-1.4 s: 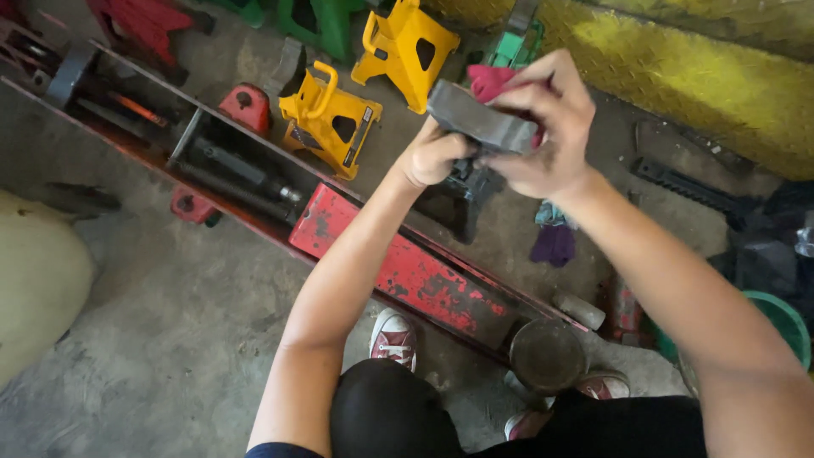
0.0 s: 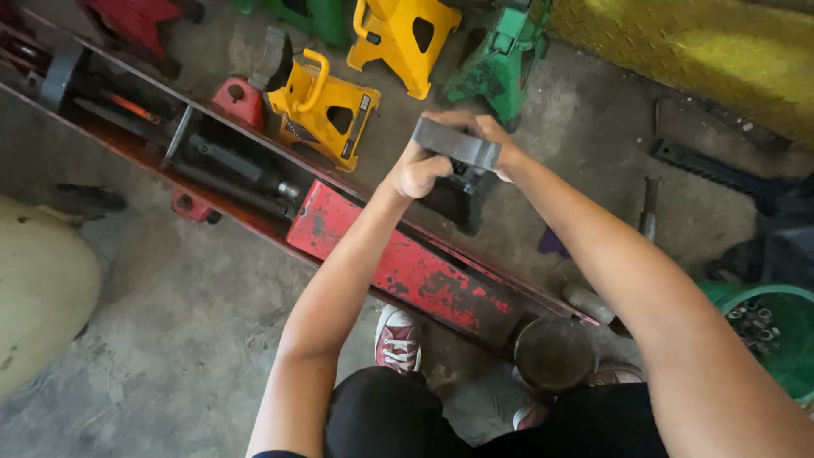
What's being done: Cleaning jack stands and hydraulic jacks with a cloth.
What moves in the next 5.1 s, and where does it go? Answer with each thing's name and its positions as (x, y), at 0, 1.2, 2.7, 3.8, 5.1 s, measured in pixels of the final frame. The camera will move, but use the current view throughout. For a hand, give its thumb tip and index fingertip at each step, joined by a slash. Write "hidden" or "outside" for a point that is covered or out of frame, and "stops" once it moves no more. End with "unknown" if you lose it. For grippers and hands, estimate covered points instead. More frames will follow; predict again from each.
black jack stand: (455, 178) (461, 187) (521, 137) stops
red cleaning cloth: hidden hidden hidden (650, 199) (664, 174)
red hydraulic bottle jack: (645, 235) (645, 235) (645, 235) (645, 235) (754, 230)
left hand: (445, 165)/(475, 133) (451, 185)/(485, 137) (490, 108)/(468, 126) (549, 1)/outside unknown
right hand: (447, 134)/(430, 116) (461, 139)/(454, 141) (645, 176)/(659, 159) (661, 188)/(671, 183) (655, 185)/(675, 182)

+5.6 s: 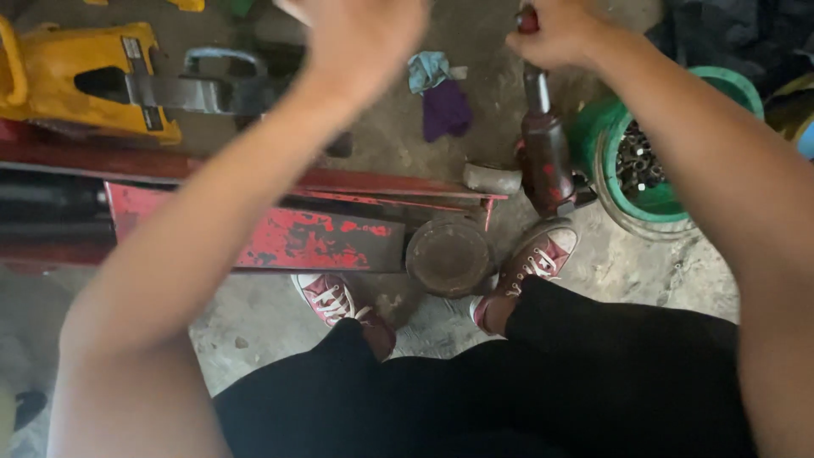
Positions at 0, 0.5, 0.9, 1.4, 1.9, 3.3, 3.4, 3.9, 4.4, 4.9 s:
red cleaning cloth: (527, 20) (586, 64) (620, 58) (584, 114) (563, 207) outside (379, 26) outside outside outside
red hydraulic bottle jack: (544, 150) (569, 165) (551, 171) (591, 142) hidden (333, 234) (346, 239) (332, 209) (431, 226) (463, 379)
right hand: (509, 44)/(525, 26) (552, 87)/(576, 67) (604, 15)/(593, 40) (563, 75)/(541, 114) (587, 97)/(521, 107) outside (447, 50)/(362, 18) outside outside outside

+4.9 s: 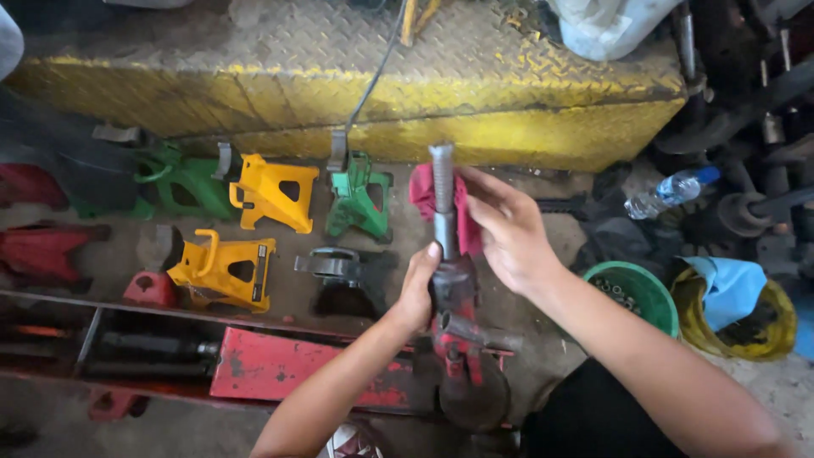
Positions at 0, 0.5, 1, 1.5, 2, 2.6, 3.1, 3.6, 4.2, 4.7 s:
red cleaning cloth: (439, 201) (472, 111) (528, 125) (466, 175) (478, 154) (492, 136) (487, 182) (467, 154) (459, 173) (475, 176)
red hydraulic bottle jack: (455, 299) (456, 200) (447, 192) (456, 220) (469, 223) (474, 199) (463, 204) (458, 200) (428, 169) (420, 172)
left hand: (431, 246)/(459, 268) (449, 129)/(479, 162) (431, 126)/(459, 157) (443, 133)/(485, 157) (463, 151)/(494, 174) (458, 134)/(491, 165) (443, 126)/(481, 147) (439, 118)/(473, 144) (371, 110)/(420, 109) (347, 115)/(391, 118)
right hand: (478, 195)/(465, 168) (471, 108)/(448, 115) (498, 139)/(496, 137) (488, 183)/(487, 128) (477, 142)/(478, 129) (503, 142)/(504, 131) (479, 188)/(480, 180) (471, 179)/(471, 167) (481, 215)/(476, 197) (489, 199)/(487, 183)

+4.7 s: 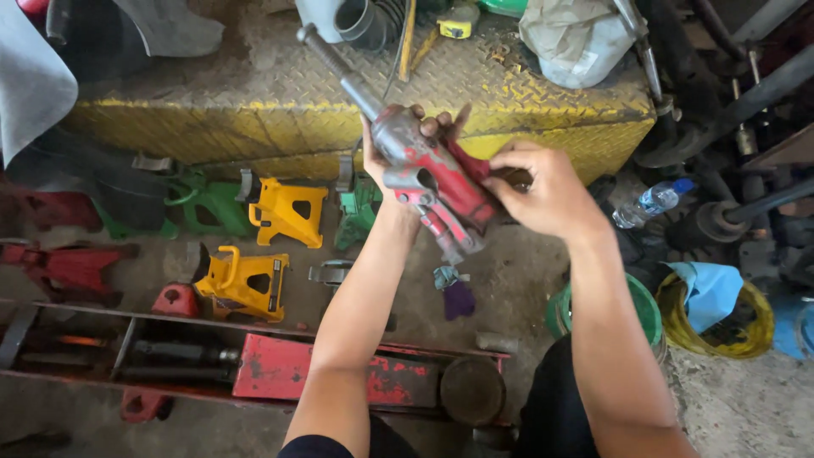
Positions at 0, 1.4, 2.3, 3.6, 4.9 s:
red cleaning cloth: (476, 164) (475, 157) (468, 160) (443, 208) (465, 224)
red hydraulic bottle jack: (426, 163) (434, 147) (435, 157) (424, 152) (452, 166)
left hand: (360, 116)/(399, 115) (367, 100)/(422, 100) (370, 105)/(414, 110) (339, 128)/(379, 79) (411, 99)/(455, 110)
right hand: (489, 185)/(487, 171) (467, 165)/(464, 137) (484, 187)/(467, 178) (537, 146)/(488, 122) (483, 213)/(486, 187)

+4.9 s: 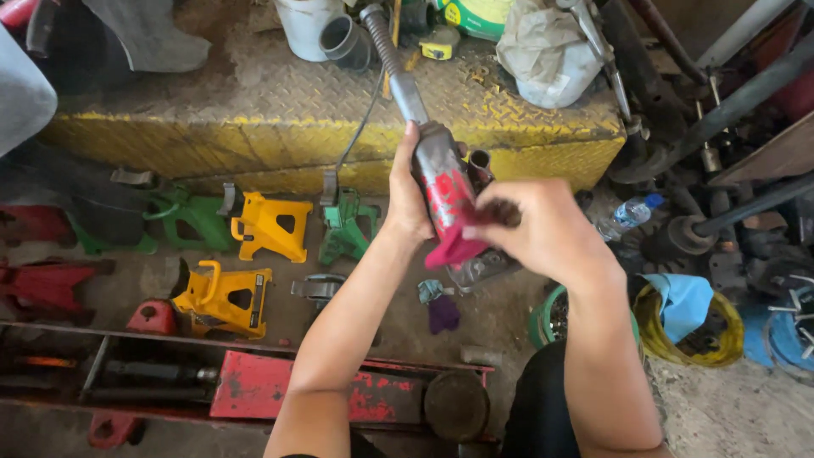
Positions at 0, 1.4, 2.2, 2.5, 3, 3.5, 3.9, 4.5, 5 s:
red cleaning cloth: (458, 242) (456, 102) (451, 98) (482, 107) (628, 122) (584, 134) (593, 127) (490, 180) (488, 174)
red hydraulic bottle jack: (445, 188) (469, 233) (474, 234) (477, 203) (515, 245) (533, 275) (532, 282) (485, 204) (472, 197)
left hand: (408, 126)/(448, 137) (445, 156)/(484, 176) (471, 164)/(478, 152) (499, 186)/(484, 173) (448, 202)/(465, 212) (503, 265)/(545, 246) (500, 267)/(563, 260) (454, 189)/(483, 186) (444, 184)/(467, 181)
right hand: (474, 232)/(477, 207) (461, 94)/(444, 88) (460, 81)/(457, 79) (498, 89)/(483, 101) (680, 96)/(618, 121) (611, 106)/(579, 106) (615, 139)/(607, 104) (501, 204)/(495, 190) (497, 178)/(492, 158)

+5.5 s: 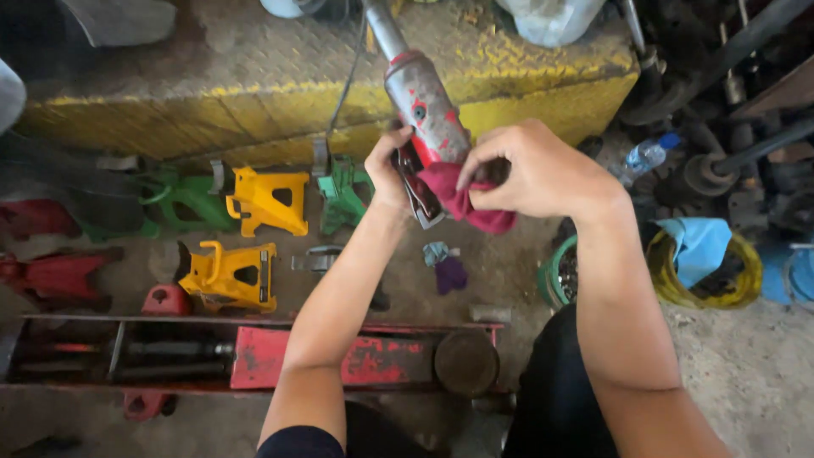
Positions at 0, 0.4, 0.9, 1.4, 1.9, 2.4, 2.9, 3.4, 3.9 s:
red cleaning cloth: (466, 197) (486, 137) hidden hidden hidden (501, 228) (511, 261) (509, 244) (511, 153)
red hydraulic bottle jack: (427, 121) (454, 152) (489, 208) (494, 228) (501, 245) (503, 260) stops
small metal part: hidden hidden hidden hidden hidden hidden hidden (448, 217) (487, 154)
left hand: (404, 130)/(433, 105) (432, 151)/(438, 151) (495, 216)/(481, 203) (497, 247)/(481, 218) (495, 269)/(489, 232) (466, 287)/(476, 241) (482, 229)/(468, 214) (461, 218)/(455, 216) (477, 159)/(490, 158)
right hand: (480, 197)/(465, 179) (480, 105)/(479, 108) (479, 171)/(501, 179) (489, 214)/(496, 210) (496, 235)/(497, 225) (496, 237)/(501, 231) (502, 264)/(509, 255) (496, 246)/(507, 240) (493, 155)/(494, 142)

